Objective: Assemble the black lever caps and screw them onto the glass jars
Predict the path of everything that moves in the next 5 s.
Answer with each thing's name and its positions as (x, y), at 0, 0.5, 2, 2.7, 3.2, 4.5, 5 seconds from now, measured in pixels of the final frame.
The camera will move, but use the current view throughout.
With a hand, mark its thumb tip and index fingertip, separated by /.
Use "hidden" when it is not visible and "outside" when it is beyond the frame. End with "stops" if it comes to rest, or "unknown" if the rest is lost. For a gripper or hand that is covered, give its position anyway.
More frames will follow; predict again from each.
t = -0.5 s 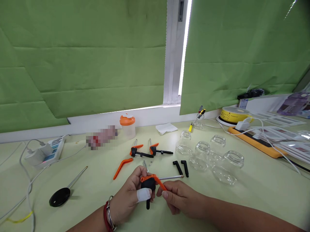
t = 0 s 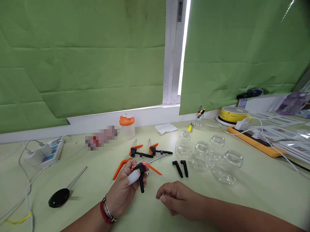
black cap with orange lever and metal tube: (139, 169) (133, 165) stops
left hand: (142, 169)/(136, 168) (139, 165)/(131, 166) stops
right hand: (161, 197)/(159, 203) (161, 200)/(159, 205) (163, 200)/(158, 195) (155, 188)/(149, 178) (153, 182)/(148, 175) (154, 183)/(146, 177) (155, 190)/(148, 187)

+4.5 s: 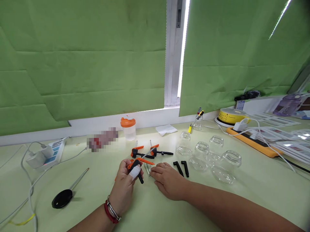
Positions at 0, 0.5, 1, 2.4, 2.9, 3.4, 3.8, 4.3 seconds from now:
black cap with orange lever and metal tube: (136, 166) (136, 166) (135, 166) (137, 167) (141, 170) (147, 178) (151, 183) (154, 189)
short metal pin: (148, 169) (148, 174) (150, 183) hidden hidden hidden (147, 209) (153, 186)
left hand: (140, 165)/(133, 166) (140, 165)/(133, 167) (139, 166)/(132, 167) (140, 167)/(134, 167) (144, 170)/(138, 170) (152, 182)/(144, 176) (157, 192)/(148, 183) (160, 200)/(151, 190)
right hand: (156, 183)/(149, 177) (157, 189)/(151, 187) (161, 199)/(158, 199) outside unknown

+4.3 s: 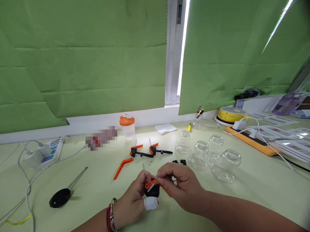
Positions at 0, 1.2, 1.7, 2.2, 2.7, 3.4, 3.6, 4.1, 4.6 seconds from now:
black cap with orange lever and metal tube: (153, 189) (153, 191) (153, 191) (154, 193) (154, 194) stops
short metal pin: (152, 186) (155, 180) (154, 180) (154, 183) (153, 185) (152, 186) hidden hidden hidden
left hand: (159, 200)/(150, 190) (159, 205)/(151, 190) (159, 205)/(151, 189) (159, 208)/(151, 191) (159, 209)/(153, 192) (160, 212)/(157, 192) stops
right hand: (162, 180)/(159, 181) (165, 176)/(161, 176) (164, 176)/(160, 177) (161, 177)/(160, 177) (160, 178)/(158, 179) (159, 184)/(153, 180) (160, 187)/(151, 187) stops

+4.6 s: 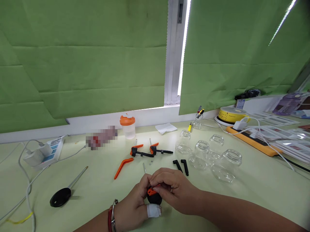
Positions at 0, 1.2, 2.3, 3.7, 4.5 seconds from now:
black cap with orange lever and metal tube: (155, 196) (154, 196) (144, 175) (137, 170) (136, 169)
black L-shaped nozzle: (178, 166) (178, 166) (178, 166) hidden (165, 173)
left hand: (161, 212)/(159, 191) (160, 211)/(158, 192) (149, 179)/(140, 176) (146, 167)/(142, 168) (144, 167)/(142, 167)
right hand: (160, 189)/(151, 189) (159, 190)/(151, 197) (152, 201)/(156, 203) (168, 169)/(173, 168) (167, 175)/(172, 177)

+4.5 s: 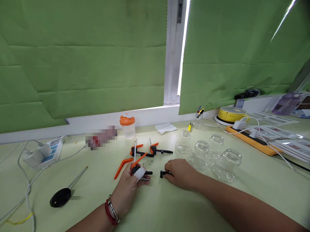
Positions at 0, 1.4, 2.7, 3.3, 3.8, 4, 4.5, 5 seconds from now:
black cap with orange lever and metal tube: (136, 169) (140, 175) (138, 175) (137, 175) (138, 176) (137, 175) (142, 170) (146, 172)
black L-shaped nozzle: (165, 173) (161, 176) (156, 177) (156, 179) (153, 181) (153, 181) (154, 195) (156, 211)
left hand: (144, 167)/(142, 167) (151, 180)/(145, 170) (149, 181)/(144, 170) (150, 181)/(145, 170) (150, 180)/(142, 165) (148, 180)/(135, 161) (158, 204)/(139, 160) (152, 210)/(150, 166)
right hand: (167, 174)/(172, 177) (160, 179)/(163, 179) (159, 180)/(151, 177) (159, 182)/(150, 177) (156, 183)/(147, 178) (155, 183)/(147, 180) (153, 190)/(148, 185) (158, 196)/(145, 197)

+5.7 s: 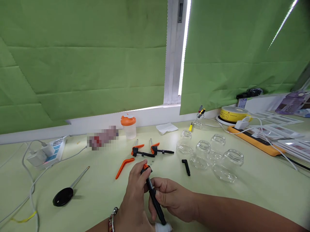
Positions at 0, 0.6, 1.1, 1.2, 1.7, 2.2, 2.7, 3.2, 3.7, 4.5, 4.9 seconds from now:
black cap with orange lever and metal tube: (146, 171) (144, 176) (147, 191) (147, 192) (148, 195) (149, 197) (152, 204) (153, 206) stops
black L-shaped nozzle: (159, 210) (151, 206) hidden hidden hidden hidden hidden hidden hidden hidden hidden
left hand: (162, 223)/(152, 170) (154, 221)/(145, 163) (148, 179)/(150, 171) (147, 178)/(149, 172) (149, 180)/(151, 178) (151, 182)/(153, 178) (154, 191)/(155, 185) (155, 195)/(156, 188) (156, 196)/(160, 185) (156, 198)/(159, 188) (155, 197)/(159, 188)
right hand: (159, 193)/(143, 195) (155, 171)/(152, 174) (157, 171)/(154, 172) (157, 171)/(156, 175) (162, 179)/(159, 181) (154, 184)/(151, 182) (155, 197)/(151, 195) (153, 199)/(150, 199) (154, 202)/(152, 199) (156, 209)/(155, 197) (156, 207)/(154, 196)

